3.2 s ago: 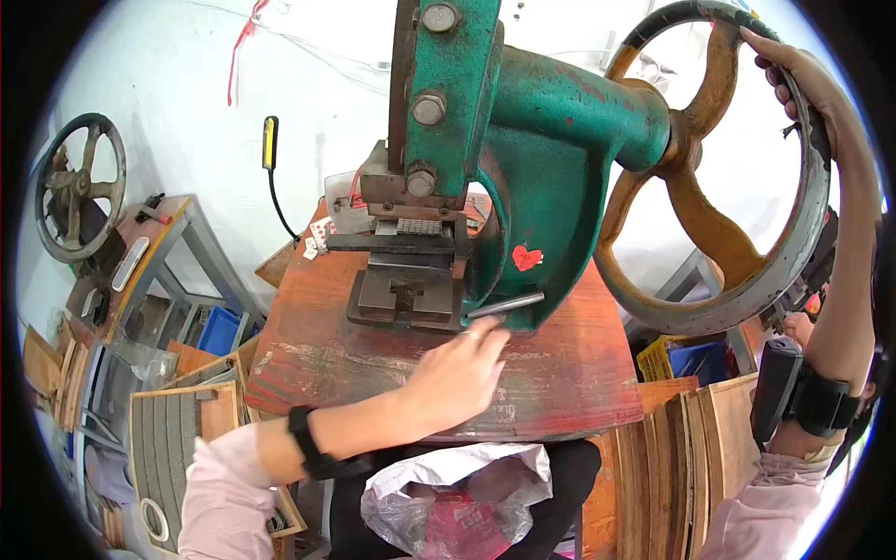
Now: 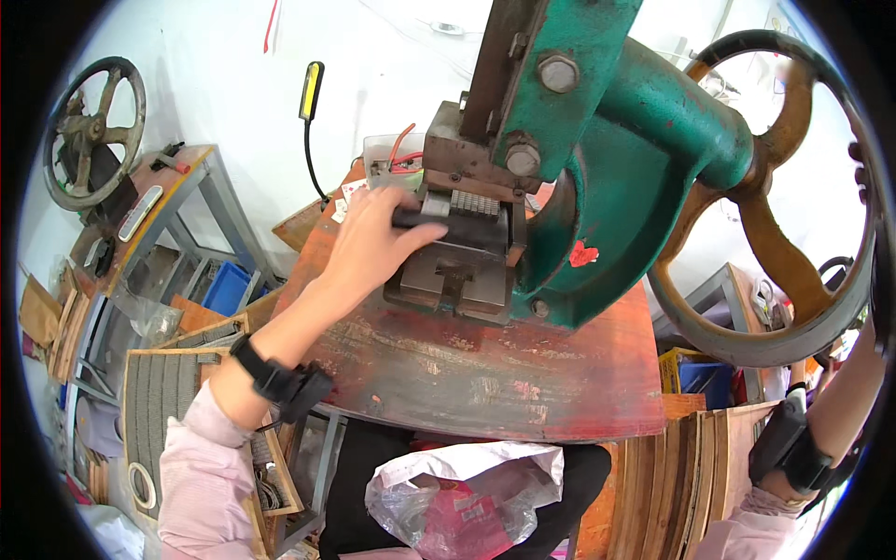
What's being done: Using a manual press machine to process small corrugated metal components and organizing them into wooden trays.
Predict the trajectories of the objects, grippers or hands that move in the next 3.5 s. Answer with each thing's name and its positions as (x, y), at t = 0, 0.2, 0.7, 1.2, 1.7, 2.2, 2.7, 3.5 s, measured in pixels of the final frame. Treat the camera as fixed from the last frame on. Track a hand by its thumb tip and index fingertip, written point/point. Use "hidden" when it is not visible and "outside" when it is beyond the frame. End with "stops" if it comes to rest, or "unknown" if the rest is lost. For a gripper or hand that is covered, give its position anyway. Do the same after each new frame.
flat dark metal bar: (448, 227) (383, 335) stops
bunch of corrugated metal strips: (473, 206) (473, 206) (465, 219) (409, 240) (416, 461) (485, 419) (479, 404) (475, 402)
left hand: (431, 240)/(403, 204) (360, 347)/(350, 313) (455, 258)/(431, 196) (418, 259)/(389, 227) (415, 468)/(401, 448) (481, 433)/(473, 394) (475, 423)/(489, 383) (473, 429)/(487, 377)

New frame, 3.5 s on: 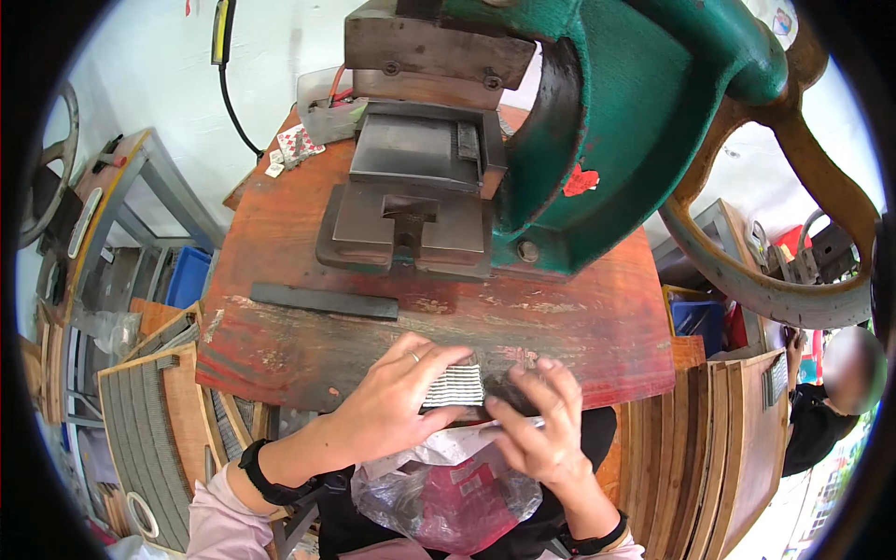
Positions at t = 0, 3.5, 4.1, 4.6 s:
left hand: (456, 413)/(466, 349) (280, 315)/(277, 285) (191, 520)/(184, 506) (179, 485)/(177, 475)
right hand: (485, 426)/(491, 395) outside/(637, 558) (449, 536)/(451, 529) (262, 500)/(241, 491)

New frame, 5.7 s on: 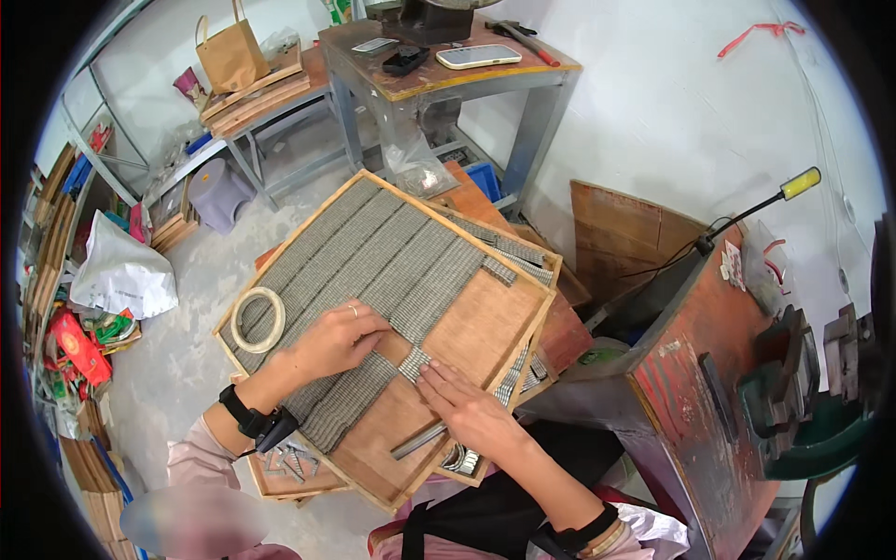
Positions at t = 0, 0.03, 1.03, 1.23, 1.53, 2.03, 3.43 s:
flat dark metal bar: (718, 398) (718, 398) (718, 398) (718, 398) (718, 398) (718, 398) (784, 356)
bunch of corrugated metal strips: (413, 363) (413, 363) (608, 389) (756, 392) (804, 370) (795, 365) (812, 371)
left hand: (380, 338)/(387, 329) (381, 340)/(388, 332) (587, 412)/(639, 339) (735, 409)/(786, 326) (796, 375)/(824, 283) (725, 375)/(737, 344) (788, 365)/(786, 325)
right hand: (441, 406)/(425, 377) (441, 407)/(425, 378) (604, 423)/(652, 369) (737, 414)/(783, 387) (799, 381)/(826, 391) (796, 378)/(817, 378) unknown

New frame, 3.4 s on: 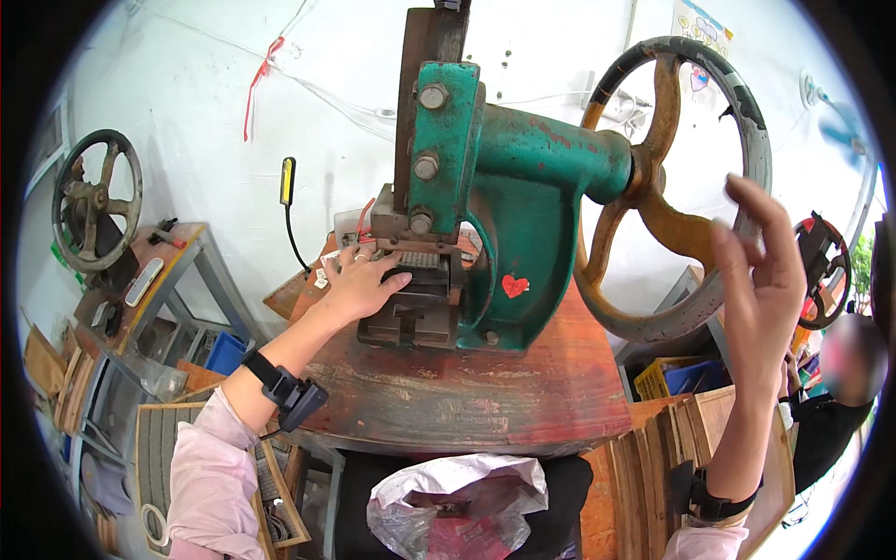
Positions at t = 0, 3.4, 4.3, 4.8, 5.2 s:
flat dark metal bar: (403, 277) (394, 275) (402, 276) (355, 388) (355, 388)
left hand: (407, 280)/(392, 256) (411, 274)/(407, 278) (393, 272)/(334, 237) (382, 313)/(369, 271) (432, 281)/(424, 252)
right hand: (718, 230)/(730, 184) (772, 147)/(764, 173) (704, 56)/(719, 91) unknown

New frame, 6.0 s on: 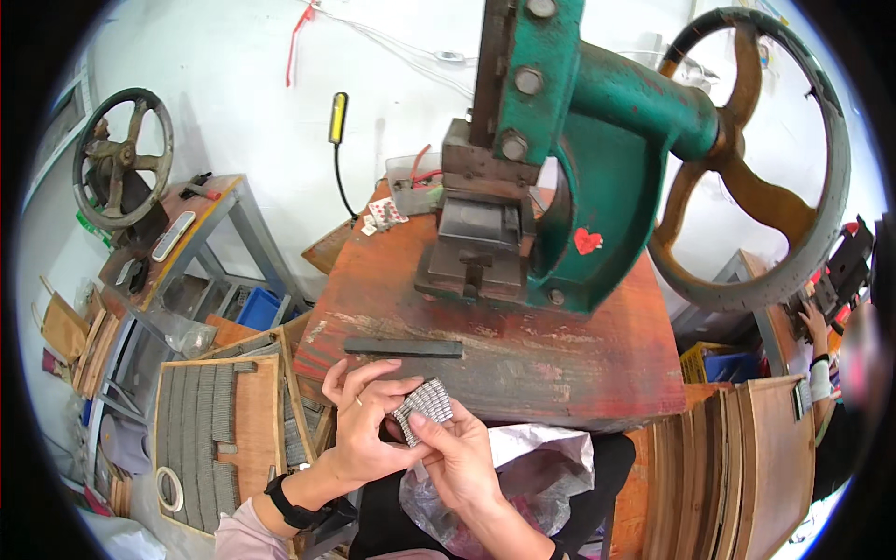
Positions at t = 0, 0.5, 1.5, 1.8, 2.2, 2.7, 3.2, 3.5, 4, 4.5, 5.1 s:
round steel rod: (269, 491) (269, 491) (269, 491) (269, 491) (264, 499) (262, 495) (489, 477) (586, 376) (547, 353) (530, 359) (525, 362)
bunch of corrugated metal strips: (424, 407) (505, 423) (502, 382) (534, 382) (529, 382) (524, 383) (518, 384) (504, 383) stops
left hand: (430, 426)/(408, 401) (507, 438)/(498, 411) (507, 399)/(505, 357) (531, 400)/(543, 362) (549, 393)/(568, 382) (549, 395)/(566, 360) (525, 404)/(528, 363) (516, 406)/(519, 365) (511, 400)/(509, 353) stops
right hand: (417, 416)/(418, 388) (528, 391)/(523, 377) (523, 419)/(523, 385) (458, 489)/(457, 480) (304, 499)/(286, 490) (290, 483)/(280, 474) (493, 488)/(506, 465) (594, 386)/(617, 353) (545, 385)/(578, 346) (522, 389)/(535, 363) (523, 388)/(535, 360)

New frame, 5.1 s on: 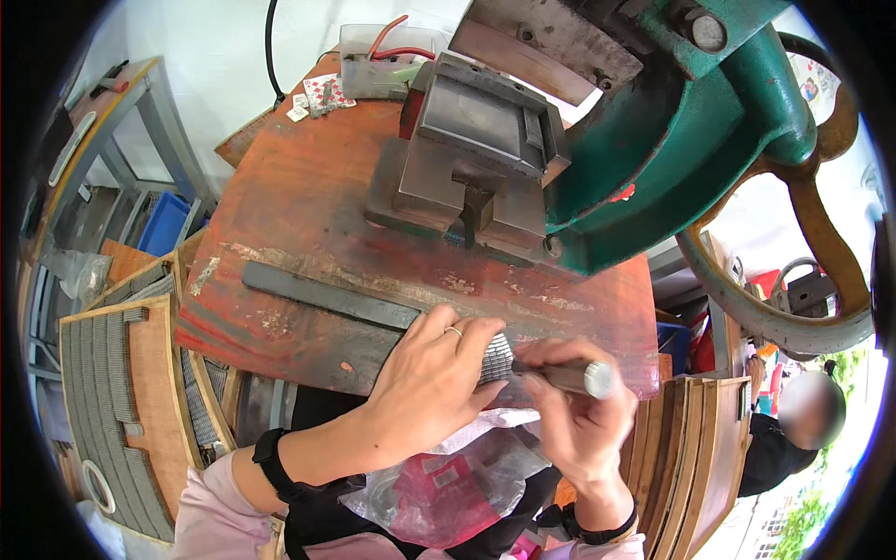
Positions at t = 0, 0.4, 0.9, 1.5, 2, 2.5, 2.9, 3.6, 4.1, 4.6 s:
round steel rod: (563, 375) (572, 367) (551, 354) (552, 342) (537, 334) (585, 312) (474, 382) (166, 524) (185, 512) (185, 512)
bunch of corrugated metal strips: (493, 358) (495, 358) (492, 357) (494, 358) (491, 361) (493, 359) (488, 357) (479, 354) (475, 350) (468, 356)
left hand: (491, 386)/(496, 325) (491, 385)/(493, 325) (492, 387)/(486, 320) (492, 380)/(481, 330) (493, 384)/(475, 335) (497, 386)/(481, 320) (474, 415)/(469, 349) (181, 511)/(191, 518) (193, 511)/(174, 500) (455, 384)/(450, 310)
right hand: (518, 379)/(545, 346) (530, 368)/(555, 344) (515, 356)/(537, 332) (516, 348)/(537, 323) (506, 336)/(516, 319) (557, 317)/(564, 302) (448, 411)/(463, 368) (493, 392)/(490, 317) (487, 374)/(483, 330) (483, 378)/(477, 337)

